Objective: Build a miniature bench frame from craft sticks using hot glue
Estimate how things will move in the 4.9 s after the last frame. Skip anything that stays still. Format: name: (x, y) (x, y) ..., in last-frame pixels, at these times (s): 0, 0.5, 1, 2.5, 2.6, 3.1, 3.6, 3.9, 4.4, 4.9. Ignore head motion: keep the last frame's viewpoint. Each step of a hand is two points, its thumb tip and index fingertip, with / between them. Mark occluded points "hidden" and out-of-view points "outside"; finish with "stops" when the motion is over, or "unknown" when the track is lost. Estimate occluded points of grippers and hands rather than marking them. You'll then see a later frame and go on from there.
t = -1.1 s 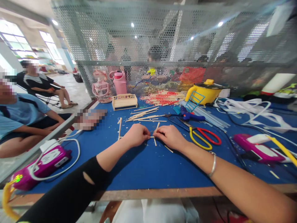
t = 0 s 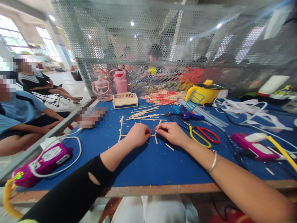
blue hot glue gun: (188, 116) (188, 116) (188, 116) (191, 118) (187, 123) (177, 129) stops
left hand: (150, 135)/(151, 136) (151, 132)/(152, 133) (159, 127)/(159, 129) (157, 131)/(157, 131) stops
right hand: (156, 131)/(155, 132) (155, 131)/(154, 134) (157, 132)/(158, 132) (190, 129)/(185, 124) (188, 133)/(181, 129) (178, 138)/(173, 133) (176, 139)/(171, 134) (176, 139)/(170, 132) stops

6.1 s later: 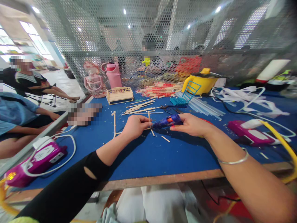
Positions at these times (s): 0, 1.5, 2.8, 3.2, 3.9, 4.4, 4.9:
blue hot glue gun: (170, 121) (170, 125) hidden (186, 104) stops
left hand: (152, 124)/(151, 124) (152, 124)/(152, 124) (153, 124)/(153, 125) (153, 123)/(152, 126) (144, 130)/(146, 130) stops
right hand: (170, 130)/(164, 123) (171, 132)/(164, 124) (180, 100)/(177, 95) (150, 115)/(145, 113) (150, 115)/(149, 115) stops

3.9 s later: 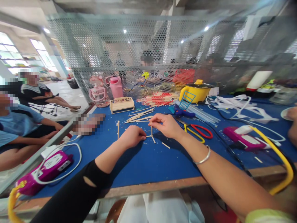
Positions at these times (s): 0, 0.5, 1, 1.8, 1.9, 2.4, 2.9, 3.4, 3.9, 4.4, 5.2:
short wooden stick: (166, 145) (166, 145) (166, 145) (166, 145) (166, 145) (166, 145) (166, 145) (164, 144) (155, 128) (166, 132) hidden
left hand: (146, 137)/(147, 137) (144, 137)/(146, 137) (144, 137)/(146, 136) (152, 133)/(153, 134) (153, 133)/(153, 133) (153, 130)/(152, 134) (154, 131)/(153, 132) (154, 131)/(154, 131) (154, 131)/(154, 132) (154, 131)/(154, 132) (152, 133)/(151, 134)
right hand: (150, 124)/(150, 124) (150, 124)/(149, 124) (150, 124)/(150, 125) (152, 124)/(151, 125) (152, 124)/(151, 125) (151, 124)/(151, 124) (158, 123)/(154, 119) (166, 148)/(169, 147) (156, 130)/(159, 133) (168, 134)/(171, 136) (150, 125)/(150, 129)

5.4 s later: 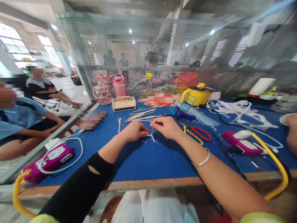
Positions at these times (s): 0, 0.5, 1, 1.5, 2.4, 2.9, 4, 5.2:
craft stick bench frame: (135, 136) (135, 137) (135, 136) (135, 136) (135, 136) (136, 133) (140, 129) (140, 129)
left hand: (148, 134)/(149, 133) (146, 136)/(147, 136) (146, 136)/(147, 136) (146, 136)/(147, 136) (146, 136)/(147, 136) (143, 131)/(145, 133) (170, 165)/(178, 152) (121, 122)/(121, 122)
right hand: (151, 124)/(152, 128) (151, 125)/(152, 129) (150, 125)/(151, 129) (150, 125)/(151, 129) (150, 125)/(151, 129) (161, 119)/(158, 112) (153, 123)/(151, 126) (154, 118)/(153, 119)

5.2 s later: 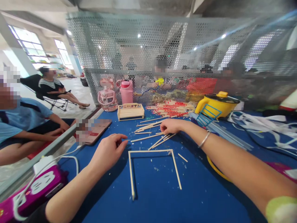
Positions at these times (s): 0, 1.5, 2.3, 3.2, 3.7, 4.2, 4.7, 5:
short wooden stick: (183, 158) (183, 158) (183, 158) (183, 158) (183, 158) (180, 158) (198, 162) (198, 162)
long wooden stick: (162, 141) (168, 143) stops
left hand: (126, 140)/(127, 139) (177, 173)/(166, 158) (184, 171)/(171, 158) (183, 171)/(173, 161) (177, 172)/(172, 162) (179, 174)/(172, 162) (184, 181)/(178, 165) (183, 184)/(184, 176)
right hand: (165, 133)/(164, 134) (190, 188)/(189, 184) (186, 193)/(184, 191) (187, 197)/(183, 193) (195, 171)/(192, 165) (179, 158)/(181, 163) (188, 190)/(183, 189) (188, 190)/(183, 188)

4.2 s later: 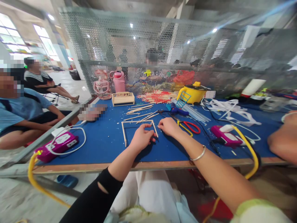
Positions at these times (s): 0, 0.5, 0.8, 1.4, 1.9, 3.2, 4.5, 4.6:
short wooden stick: (159, 126) (168, 125) stops
left hand: (155, 131)/(152, 126) (157, 133)/(155, 127) (157, 135)/(159, 132) (130, 148)/(126, 138) (123, 141)/(126, 137) (157, 133)/(158, 131) (157, 138)/(160, 137) (157, 138)/(160, 137)
right hand: (159, 126)/(159, 129) (159, 138)/(157, 139) (159, 138)/(157, 139) (159, 138)/(158, 140) (160, 138)/(158, 140) (157, 140)/(156, 141) stops

